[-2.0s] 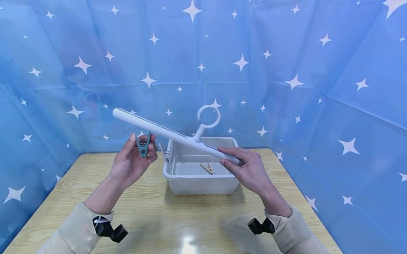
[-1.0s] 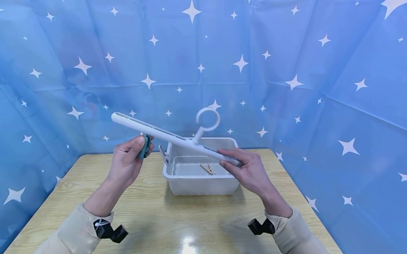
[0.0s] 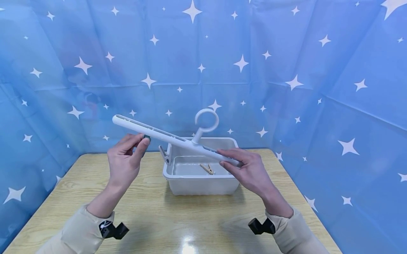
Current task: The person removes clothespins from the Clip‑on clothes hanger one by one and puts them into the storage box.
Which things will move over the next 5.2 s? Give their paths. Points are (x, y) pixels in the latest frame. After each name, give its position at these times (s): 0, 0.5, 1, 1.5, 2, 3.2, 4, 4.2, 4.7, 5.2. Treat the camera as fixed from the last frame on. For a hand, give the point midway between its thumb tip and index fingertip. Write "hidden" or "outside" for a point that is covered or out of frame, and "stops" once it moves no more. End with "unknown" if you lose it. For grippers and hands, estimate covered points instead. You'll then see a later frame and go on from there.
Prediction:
white clip-on clothes hanger: (193, 145) (194, 144) (198, 139) (199, 139) (199, 140) (199, 141) (201, 142) (201, 142) (197, 143) (196, 142)
green clothespin: (146, 139) (147, 138) (151, 138) (154, 142) (157, 144) (168, 151) (174, 153) (174, 153) (195, 175) (195, 175)
left hand: (152, 139) (154, 139) (156, 141) (160, 141) (162, 143) (172, 150) (177, 156) (177, 156) (175, 153) (172, 148)

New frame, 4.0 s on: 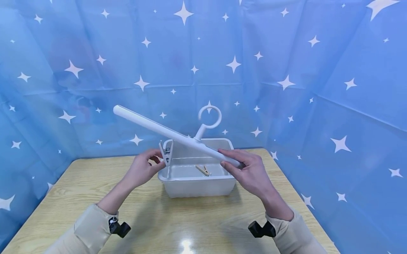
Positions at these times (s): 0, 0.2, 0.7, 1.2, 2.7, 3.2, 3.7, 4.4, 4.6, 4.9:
green clothespin: (167, 155) (167, 155) (189, 177) stops
gray clothespin: (167, 154) (167, 154) (162, 155) (161, 155) (156, 157) (155, 158) (155, 157) (157, 150) stops
left hand: (171, 159) (172, 158) (169, 155) (166, 150) (163, 148) (164, 150) stops

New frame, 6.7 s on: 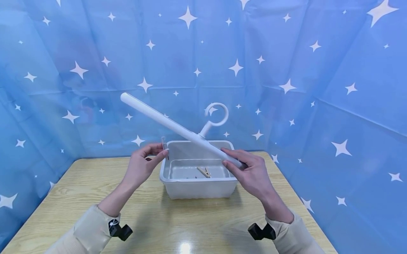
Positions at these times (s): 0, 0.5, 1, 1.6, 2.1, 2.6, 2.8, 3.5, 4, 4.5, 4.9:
white clip-on clothes hanger: (198, 140) (199, 140) (199, 141) (197, 141) (196, 142) (195, 143) (194, 144) (189, 151) (188, 154) (188, 159) (188, 163)
gray clothespin: (165, 150) (169, 154) (172, 157) (183, 172) stops
left hand: (172, 150) (174, 154) (177, 160) (176, 159) (175, 156) (176, 154) (175, 153) (180, 148) (183, 151) (183, 157) (182, 163)
right hand: (228, 157) (228, 157) (228, 158) (227, 158) (226, 158) (225, 159) (224, 160) (221, 162) (220, 164) (218, 165) (205, 167)

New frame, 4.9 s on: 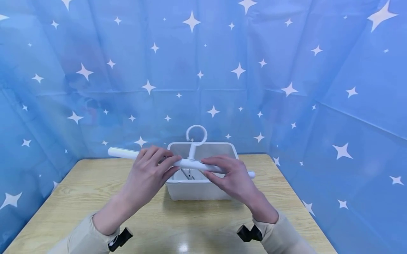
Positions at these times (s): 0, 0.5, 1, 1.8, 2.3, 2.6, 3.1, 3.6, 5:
white clip-on clothes hanger: (191, 164) (187, 172) (186, 184) (186, 195) (187, 204) (187, 211) (187, 218) (188, 225) (188, 234)
left hand: (185, 164) (182, 174) (181, 188) (181, 199) (182, 208) (182, 215) (183, 222) (184, 230) (184, 238)
right hand: (208, 168) (203, 176) (203, 186) (203, 197) (203, 207) (204, 213) (203, 221) (204, 228) (203, 237)

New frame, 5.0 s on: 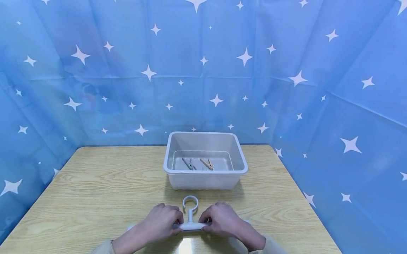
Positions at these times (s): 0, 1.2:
left hand: (186, 230) (184, 220)
right hand: (205, 228) (208, 214)

